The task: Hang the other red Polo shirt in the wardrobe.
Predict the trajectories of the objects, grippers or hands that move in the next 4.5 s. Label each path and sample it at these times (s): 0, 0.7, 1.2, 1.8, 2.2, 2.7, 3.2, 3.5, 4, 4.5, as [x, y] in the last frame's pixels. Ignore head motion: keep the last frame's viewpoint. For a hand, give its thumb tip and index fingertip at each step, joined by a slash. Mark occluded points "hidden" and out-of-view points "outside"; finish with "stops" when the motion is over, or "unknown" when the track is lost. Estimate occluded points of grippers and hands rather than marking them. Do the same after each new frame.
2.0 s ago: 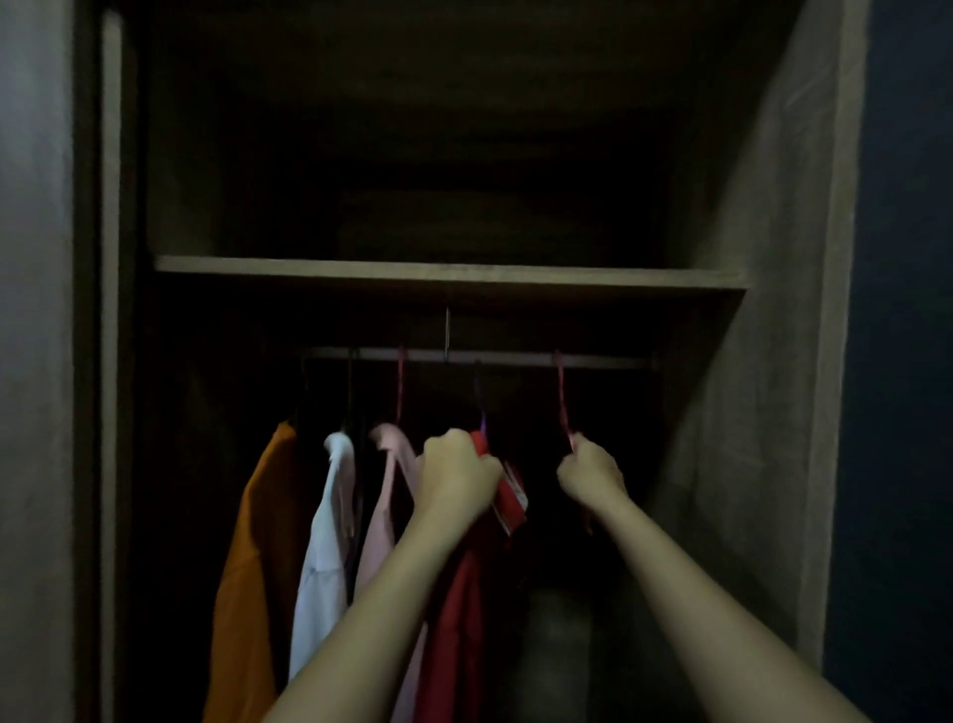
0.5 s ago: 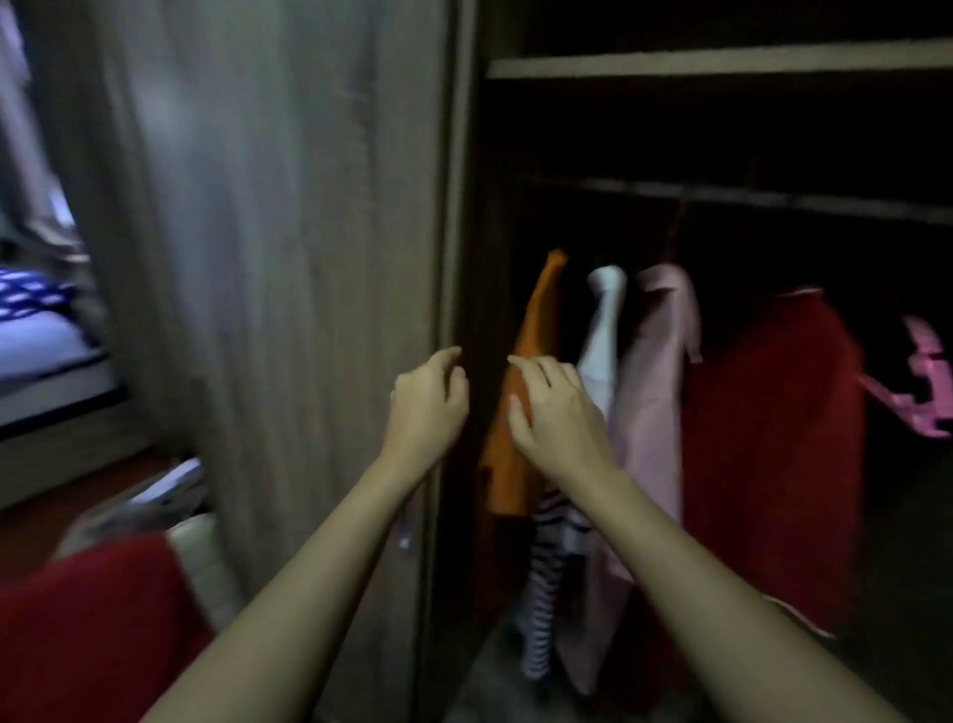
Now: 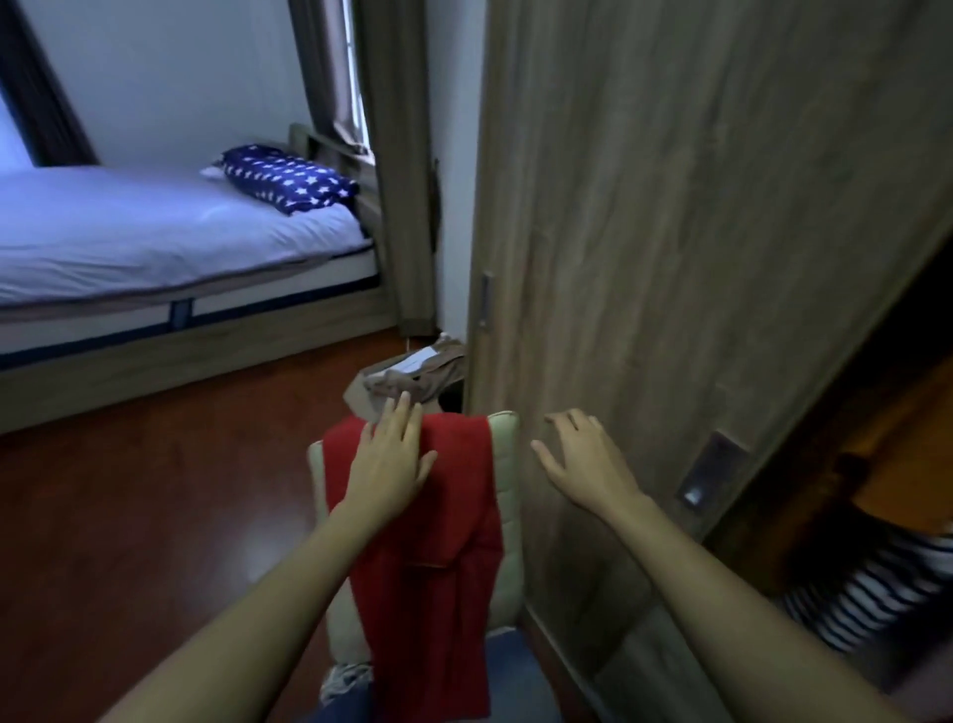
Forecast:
red polo shirt with yellow trim: [429, 559] [396, 517] [407, 478] [512, 520] [655, 620] [783, 721] outside outside outside outside
left hand: [433, 452]/[413, 403] [366, 478]/[384, 463] [412, 363]/[399, 301] [578, 331]/[578, 312] [652, 431]/[649, 408] [642, 352]/[650, 345] [705, 269]/[797, 288] [756, 287]/[808, 278] outside outside
right hand: [536, 443]/[550, 419] [418, 411]/[429, 391] [461, 405]/[444, 379] [611, 359]/[618, 328] [748, 307]/[752, 285] outside outside outside unknown

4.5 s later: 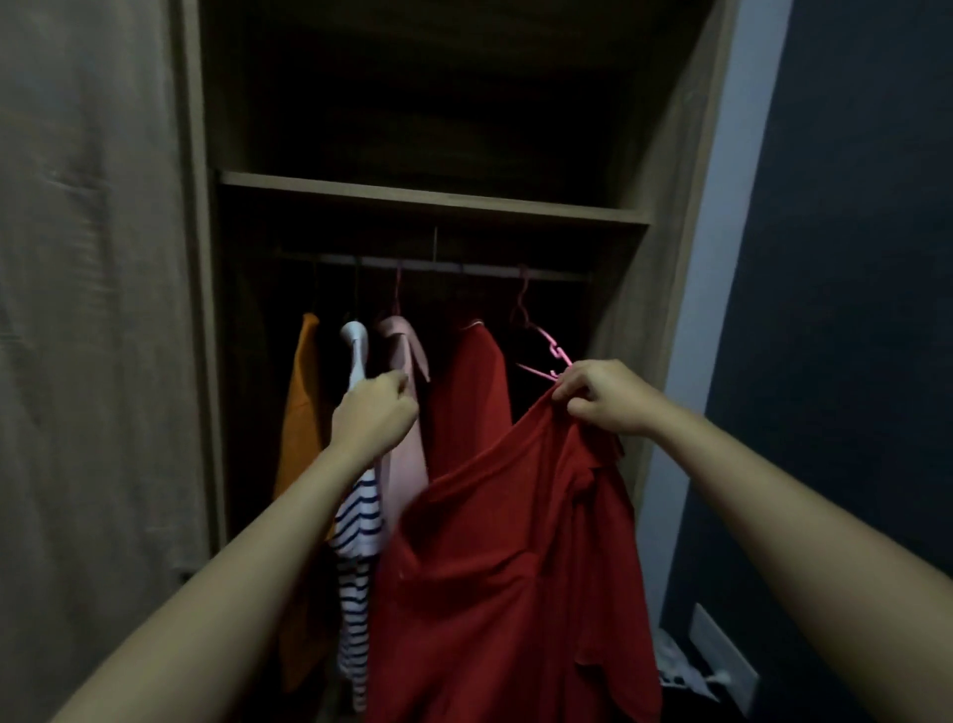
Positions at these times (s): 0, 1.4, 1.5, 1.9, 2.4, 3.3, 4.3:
red polo shirt with yellow trim: [521, 581] [620, 483] [617, 493] [610, 561] [550, 634] [472, 680] [406, 700]
pink plastic hanger: [543, 346] [560, 319] [559, 317] [505, 348] [362, 485] [361, 477] [439, 487]
left hand: [405, 394]/[405, 403] [579, 329]/[568, 321] [575, 338]/[568, 323] [465, 356]/[475, 362] [280, 503]/[297, 491] [342, 596]/[334, 556] [396, 525]/[396, 479]
right hand: [575, 405]/[556, 400] [632, 371]/[609, 362] [630, 376]/[607, 368] [638, 417]/[610, 407] [581, 490]/[551, 453] [428, 400]/[427, 380] [479, 452]/[481, 436]

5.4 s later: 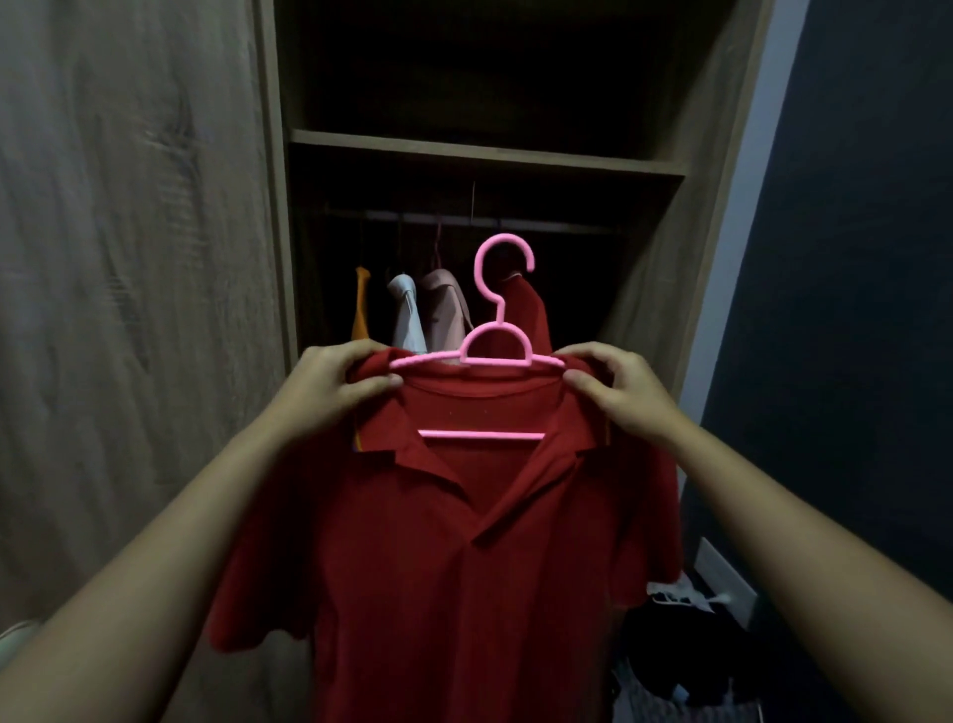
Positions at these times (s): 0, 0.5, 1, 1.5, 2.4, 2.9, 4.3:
red polo shirt with white trim: [524, 310] [524, 310] [524, 310] [524, 310] [524, 310] [524, 310] [527, 365]
red polo shirt with yellow trim: [465, 544] [461, 517] [443, 525] [474, 526] [486, 530] [487, 543] [581, 375]
pink plastic hanger: [494, 365] [418, 334] [459, 338] [491, 312] [520, 334] [538, 346] [573, 250]
left hand: [400, 381]/[404, 362] [324, 351]/[328, 334] [361, 358]/[367, 334] [321, 429]/[301, 394] [391, 367]/[387, 366] [469, 384]/[433, 400] [533, 307]/[526, 277]
right hand: [561, 378]/[551, 358] [645, 373]/[635, 394] [554, 353]/[554, 343] [578, 317]/[593, 314] [593, 347]/[601, 351] [509, 332]/[504, 344] [574, 270]/[569, 270]

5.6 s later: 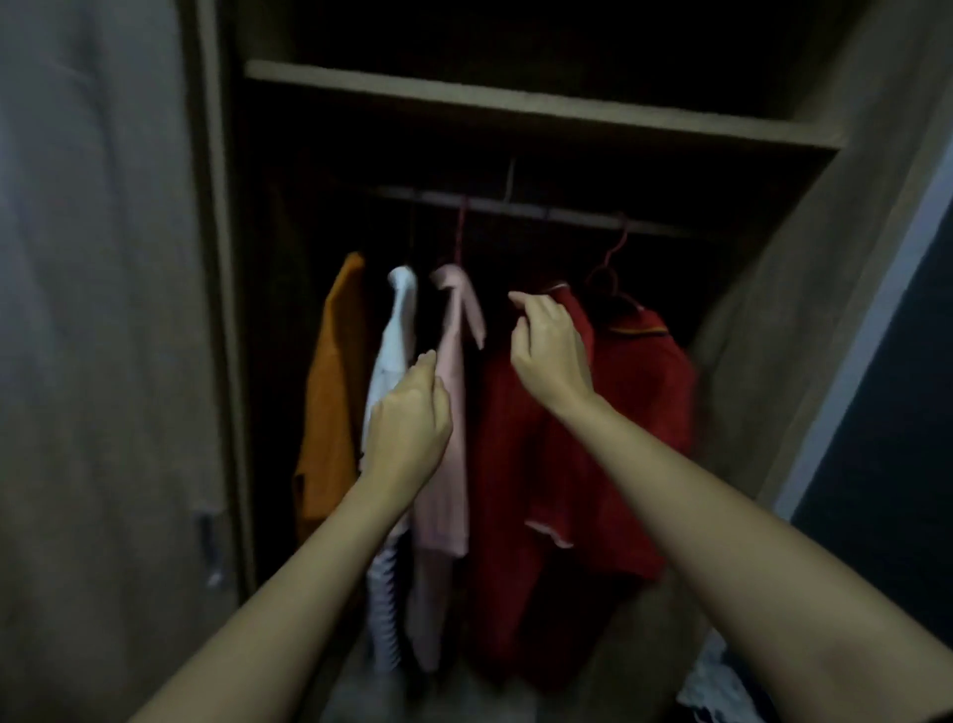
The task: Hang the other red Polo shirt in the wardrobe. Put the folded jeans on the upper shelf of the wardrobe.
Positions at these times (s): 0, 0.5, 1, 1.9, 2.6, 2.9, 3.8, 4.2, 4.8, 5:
blue jeans: hidden outside outside outside outside outside [88, 515] [90, 564] outside outside
left hand: [423, 390]/[416, 366] outside unknown
right hand: [512, 336]/[502, 307] outside outside outside outside [67, 693]/[80, 682] [291, 98]/[300, 121] [285, 219]/[289, 252] outside outside

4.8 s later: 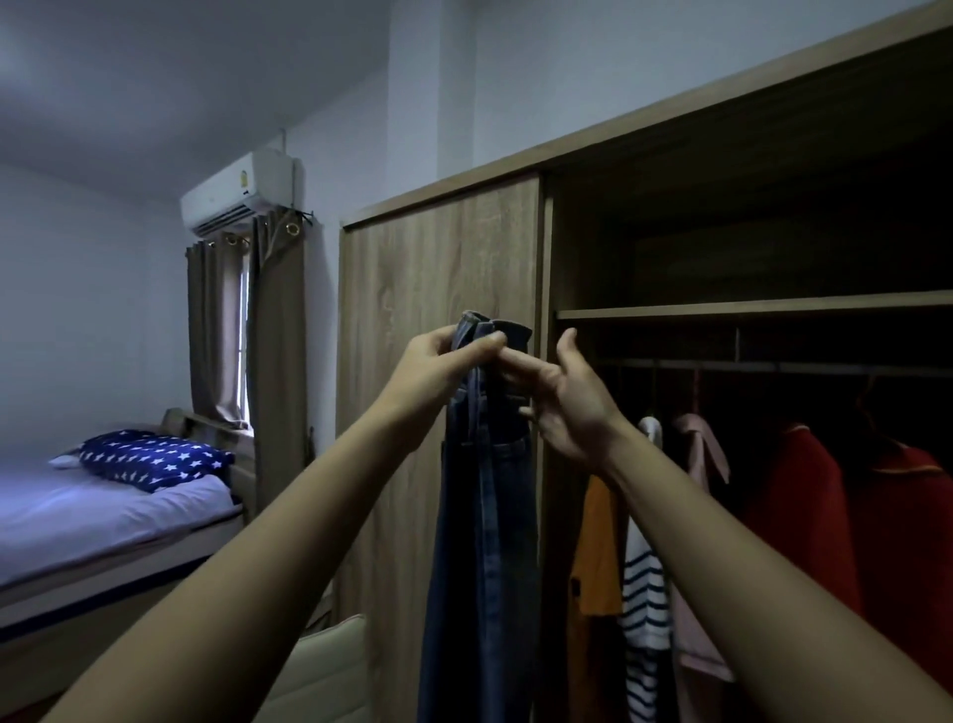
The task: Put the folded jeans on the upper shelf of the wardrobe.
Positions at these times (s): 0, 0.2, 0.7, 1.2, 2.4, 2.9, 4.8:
blue jeans: [484, 537] [470, 521] [482, 562] [498, 546] [500, 645] [509, 617] [483, 669]
left hand: [493, 345]/[496, 351] [447, 327]/[460, 334] [453, 304]/[429, 303] [442, 258]/[425, 259] [446, 450]/[442, 471] [437, 435]/[420, 396] [409, 532]/[377, 461]
right hand: [561, 335]/[496, 349] [538, 346]/[540, 329] [526, 371]/[554, 344] [577, 548]/[581, 521] [615, 481]/[606, 475] [586, 474]/[606, 396] [579, 523]/[559, 519]

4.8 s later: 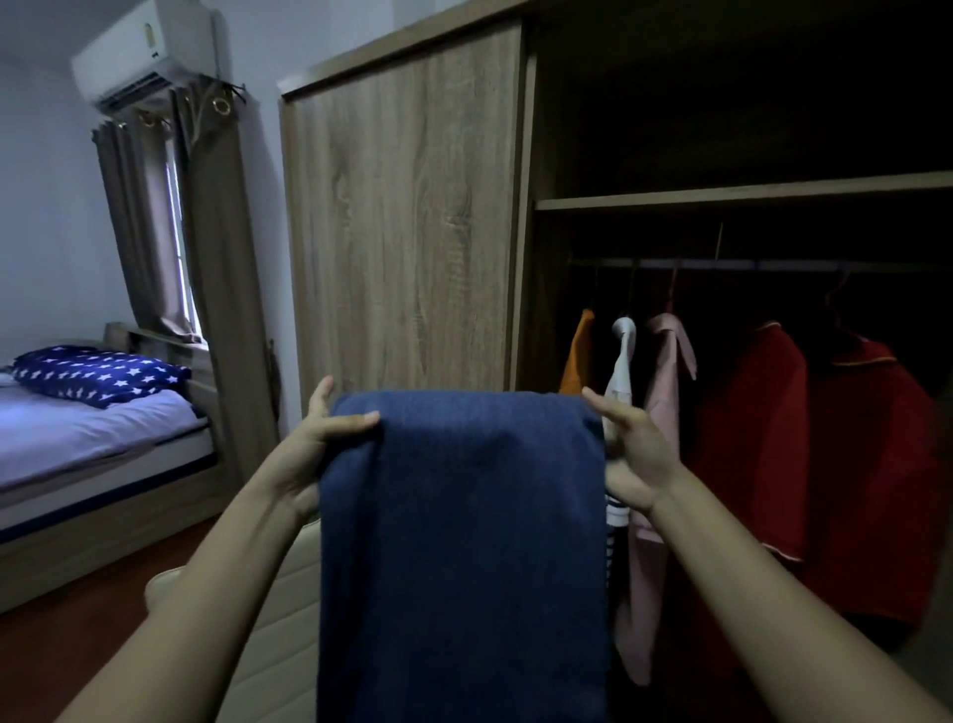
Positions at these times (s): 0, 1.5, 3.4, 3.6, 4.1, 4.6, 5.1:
blue jeans: [465, 552] [459, 524] [473, 527] [473, 499] [493, 447] [483, 450] [445, 401]
left hand: [385, 428]/[344, 360] [372, 360]/[376, 362] [345, 397]/[338, 320] [348, 375]/[316, 291] [364, 380]/[355, 332] [358, 339]/[365, 350] [346, 326]/[360, 356]
right hand: [562, 415]/[540, 412] [565, 368]/[617, 296] [619, 385]/[633, 313] [583, 428]/[638, 295] [625, 321]/[631, 339] [598, 305]/[577, 333] [561, 378]/[560, 369]

